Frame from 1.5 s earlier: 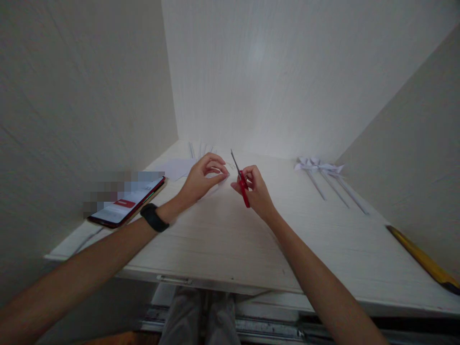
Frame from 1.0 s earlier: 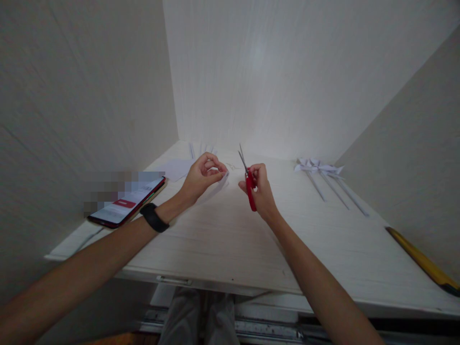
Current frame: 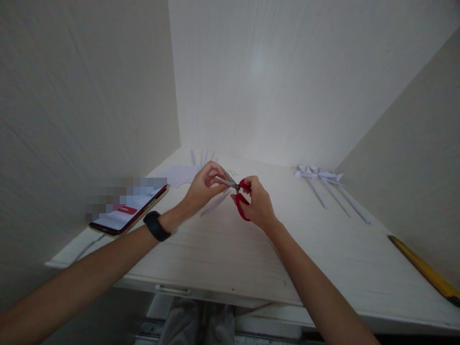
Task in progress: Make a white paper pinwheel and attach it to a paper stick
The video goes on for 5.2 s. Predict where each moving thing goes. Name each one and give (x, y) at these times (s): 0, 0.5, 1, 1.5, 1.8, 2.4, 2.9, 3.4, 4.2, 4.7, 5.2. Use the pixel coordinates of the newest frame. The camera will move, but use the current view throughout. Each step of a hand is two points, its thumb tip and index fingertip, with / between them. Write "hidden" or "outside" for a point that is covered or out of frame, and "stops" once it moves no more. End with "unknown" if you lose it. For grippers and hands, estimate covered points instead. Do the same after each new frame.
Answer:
white paper square with diagonal cuts: (216, 201) (216, 200) (219, 197) (223, 198) (223, 199) (218, 204) (217, 205) (217, 202) (230, 212) stops
left hand: (232, 185)/(222, 177) (232, 185)/(222, 176) (231, 185)/(221, 175) (231, 184)/(222, 175) (231, 183)/(222, 176) (232, 184)/(224, 176) (230, 184)/(223, 176) (229, 183)/(222, 174) (237, 194)/(231, 184) stops
right hand: (233, 196)/(242, 187) (235, 195)/(242, 186) (238, 196)/(242, 186) (238, 196)/(242, 187) (236, 196)/(243, 190) (234, 198)/(245, 191) (236, 198)/(245, 192) (238, 195)/(246, 191) (244, 190)/(250, 187) stops

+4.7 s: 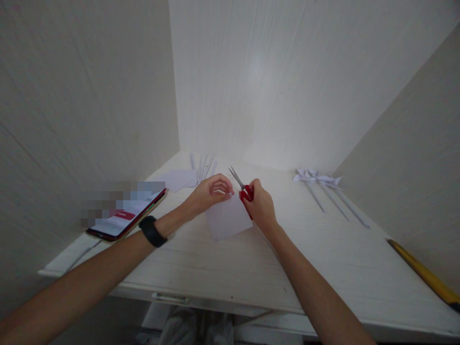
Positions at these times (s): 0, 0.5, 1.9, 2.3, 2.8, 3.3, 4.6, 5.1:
white paper square with diagonal cuts: (229, 216) (229, 217) (228, 219) (227, 220) (223, 219) (225, 223) (225, 219) (226, 227)
right hand: (243, 193)/(249, 191) (241, 194)/(247, 192) (240, 196)/(247, 192) (239, 196)/(246, 193) (236, 190)/(246, 188) (228, 201)/(240, 189) (237, 194)/(240, 190) (234, 198)/(238, 192)

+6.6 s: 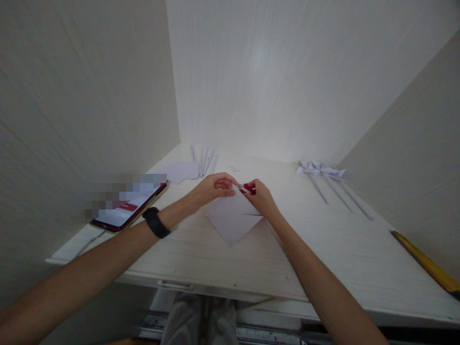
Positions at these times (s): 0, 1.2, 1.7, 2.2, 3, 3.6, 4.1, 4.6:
red-handled scissors: (245, 188) (253, 208) stops
white paper square with diagonal cuts: (233, 215) (225, 193) (234, 204) (231, 213) (226, 214) (232, 215) (232, 216) (228, 216)
left hand: (238, 193)/(237, 186) (222, 178)/(221, 170) (229, 189)/(231, 184) (234, 192)/(232, 192) (235, 192)/(232, 190) (236, 193)/(234, 192) stops
right hand: (242, 192)/(247, 188) (241, 185)/(243, 187) (241, 186)/(243, 188) (235, 191)/(235, 192) stops

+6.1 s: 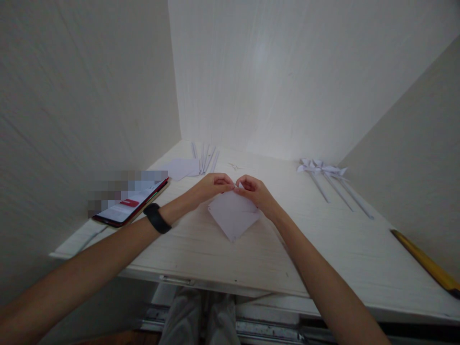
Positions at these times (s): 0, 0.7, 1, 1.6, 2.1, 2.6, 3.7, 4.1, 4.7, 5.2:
right hand: (233, 190)/(238, 188) (235, 186)/(238, 188) (235, 185)/(238, 188) (235, 186)/(237, 190) (236, 185)/(237, 190) (235, 187)/(238, 190) (241, 183)/(242, 185) (239, 183)/(239, 187) (235, 187)/(238, 190) (235, 187)/(238, 189)

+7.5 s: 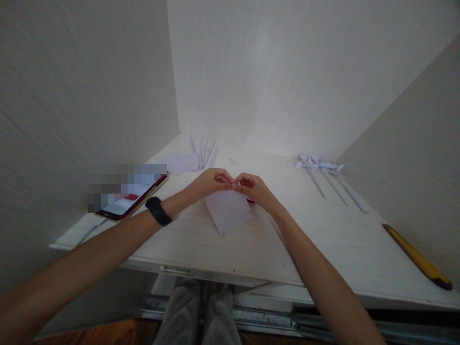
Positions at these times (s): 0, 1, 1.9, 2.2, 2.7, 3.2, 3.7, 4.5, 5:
red-handled scissors: (250, 200) (250, 200) (245, 190) (245, 188) (249, 175) stops
right hand: (232, 186)/(235, 187) (234, 182)/(237, 187) (242, 188)/(242, 185) (244, 190)/(247, 184) (248, 177)/(245, 173) (239, 184)/(240, 176) (238, 185)/(241, 171) stops

